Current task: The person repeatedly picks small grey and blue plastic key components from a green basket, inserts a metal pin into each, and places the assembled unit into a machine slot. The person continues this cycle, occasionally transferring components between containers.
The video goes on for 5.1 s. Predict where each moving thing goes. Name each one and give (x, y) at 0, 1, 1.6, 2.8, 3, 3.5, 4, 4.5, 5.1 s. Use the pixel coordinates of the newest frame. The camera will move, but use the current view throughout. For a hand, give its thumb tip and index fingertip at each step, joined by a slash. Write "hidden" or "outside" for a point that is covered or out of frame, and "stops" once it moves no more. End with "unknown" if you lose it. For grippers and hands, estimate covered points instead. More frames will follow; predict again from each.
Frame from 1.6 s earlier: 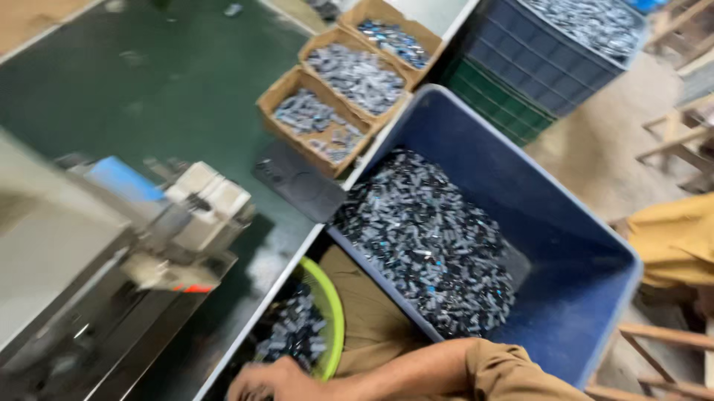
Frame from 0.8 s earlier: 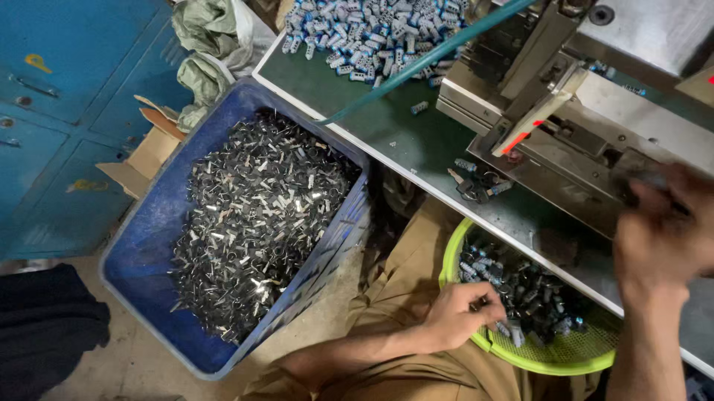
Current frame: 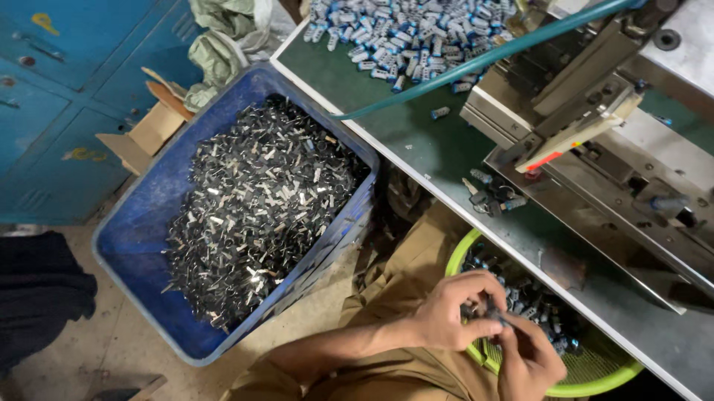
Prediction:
grey and blue lock cylinder: hidden hidden hidden (575, 379) (544, 374) (581, 370) (586, 396) hidden hidden
black-headed key: hidden hidden hidden (572, 376) (556, 365) (514, 336) hidden hidden hidden
left hand: (495, 321)/(493, 311) (494, 341)/(495, 335) (509, 327)/(516, 321) (564, 364)/(590, 365) (549, 373)/(576, 374) (521, 352)/(523, 339) (528, 369)/(549, 344) (538, 400)/(548, 393) (553, 389)/(580, 388)
right hand: (499, 318)/(505, 308) (638, 244)/(651, 250) unknown

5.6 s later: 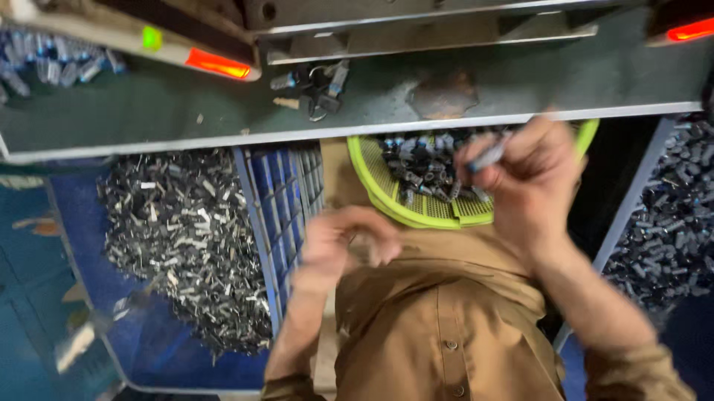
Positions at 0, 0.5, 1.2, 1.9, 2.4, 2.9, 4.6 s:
grey and blue lock cylinder: hidden hidden (462, 209) (518, 187) (519, 16) hidden hidden
left hand: (383, 245)/(388, 224) (424, 186)/(427, 174) (446, 222)/(447, 211) (402, 263)/(403, 260) (398, 251)/(416, 248) (417, 242)/(422, 246) (461, 187)/(478, 171)
right hand: (477, 156)/(512, 148) (485, 18)/(481, 22) (465, 214)/(475, 205) (507, 193)/(517, 165) (520, 42)/(544, 43) unknown

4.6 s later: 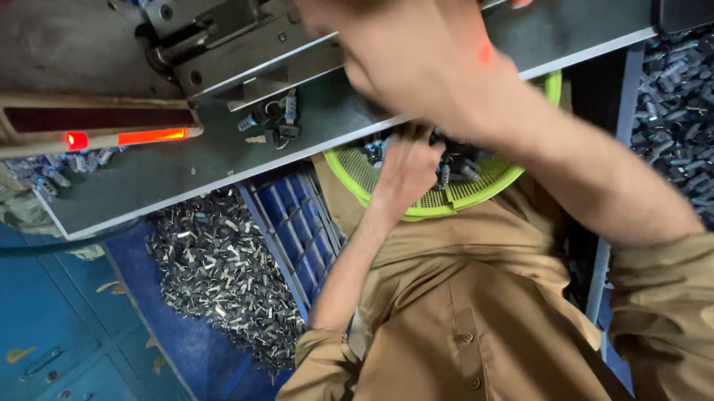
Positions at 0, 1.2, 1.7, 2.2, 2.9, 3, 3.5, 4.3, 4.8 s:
grey and blue lock cylinder: hidden hidden hidden hidden (453, 179) (458, 179) (393, 48) hidden hidden
left hand: (433, 160)/(444, 140) (433, 205)/(434, 180) (396, 205)/(399, 211) (374, 210)/(399, 213) (437, 189)/(430, 180) (439, 190)/(430, 182) (414, 197)/(413, 186) (484, 108)/(489, 92) (484, 166)/(477, 158)

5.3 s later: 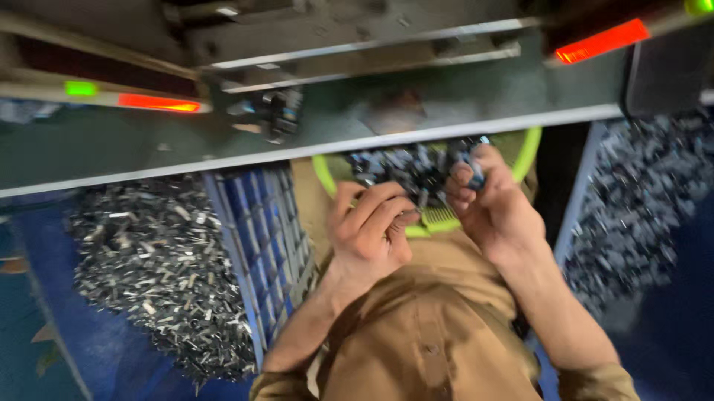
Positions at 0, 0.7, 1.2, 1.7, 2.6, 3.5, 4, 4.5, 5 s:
grey and blue lock cylinder: hidden (381, 237) (400, 248) hidden hidden hidden hidden hidden hidden
grey and blue lock cylinder: hidden hidden hidden hidden (442, 182) (419, 92) outside outside outside
left hand: (403, 208)/(405, 209) (375, 218)/(365, 219) (404, 212)/(386, 204) (331, 203)/(323, 202) (371, 228)/(374, 220) (410, 194)/(415, 185) (397, 185)/(404, 180) (402, 184)/(409, 184) (415, 190)/(414, 170)
right hand: (472, 190)/(487, 162) (436, 36)/(394, 41) (412, 247)/(421, 203) (403, 206)/(407, 179) (440, 184)/(459, 183) (430, 102)/(461, 100) outside (426, 12)/(391, 1) (434, 200)/(428, 177)

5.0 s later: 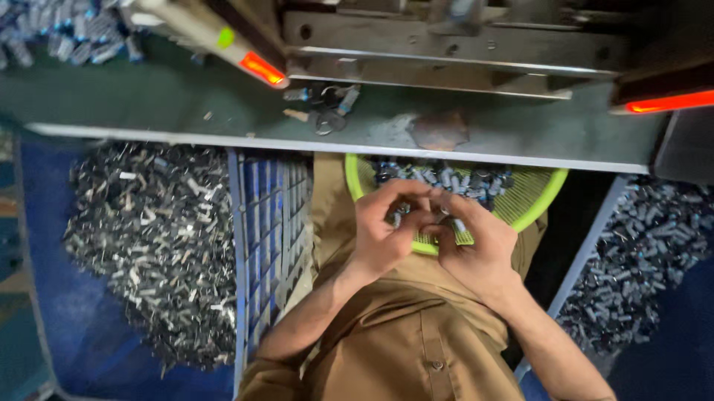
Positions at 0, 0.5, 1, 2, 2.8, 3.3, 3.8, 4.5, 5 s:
grey and blue lock cylinder: hidden (455, 222) (474, 203) hidden hidden hidden hidden hidden hidden
black-headed key: hidden (420, 220) (387, 227) hidden hidden hidden hidden hidden hidden
black-headed key: hidden hidden hidden (382, 251) (424, 254) hidden hidden hidden hidden
left hand: (428, 206)/(432, 187) (437, 227)/(434, 210) (381, 227)/(392, 219) (371, 263)/(380, 237) (401, 258)/(415, 243) (415, 238)/(413, 221) (480, 173)/(495, 151) (465, 276)/(466, 246) (455, 265)/(454, 251)
right hand: (442, 220)/(442, 196) (457, 222)/(478, 220) (476, 197)/(487, 192) (496, 55)/(487, 45) (434, 234)/(447, 222) (464, 79)/(465, 81) (490, 84)/(476, 52) (477, 251)/(499, 246) (469, 247)/(492, 244)

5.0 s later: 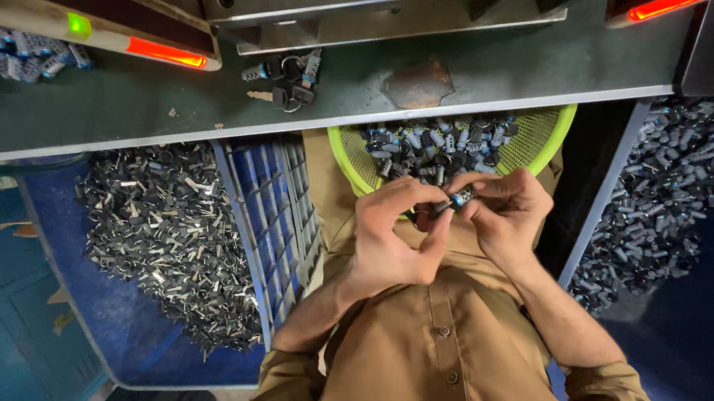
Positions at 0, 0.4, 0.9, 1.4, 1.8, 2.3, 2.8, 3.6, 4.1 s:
grey and blue lock cylinder: (462, 197) (454, 196) outside outside outside hidden hidden hidden hidden
grey and blue lock cylinder: hidden hidden hidden hidden (434, 171) (465, 118) hidden hidden hidden
black-headed keys on a ring: hidden hidden hidden hidden hidden hidden hidden (457, 200) (440, 199)
left hand: (445, 215)/(440, 201) (411, 225)/(431, 211) (365, 202)/(393, 204) (358, 196)/(379, 208) (421, 178)/(415, 168) (204, 289)/(220, 288) (415, 173)/(414, 166) (444, 187)/(463, 176) (439, 210)/(432, 181)
right hand: (464, 194)/(489, 187) (466, 193)/(473, 184) (488, 7)/outside (460, 108)/(431, 132) (449, 171)/(455, 165) (457, 106)/(489, 95) outside (470, 187)/(457, 161) (460, 195)/(477, 186)

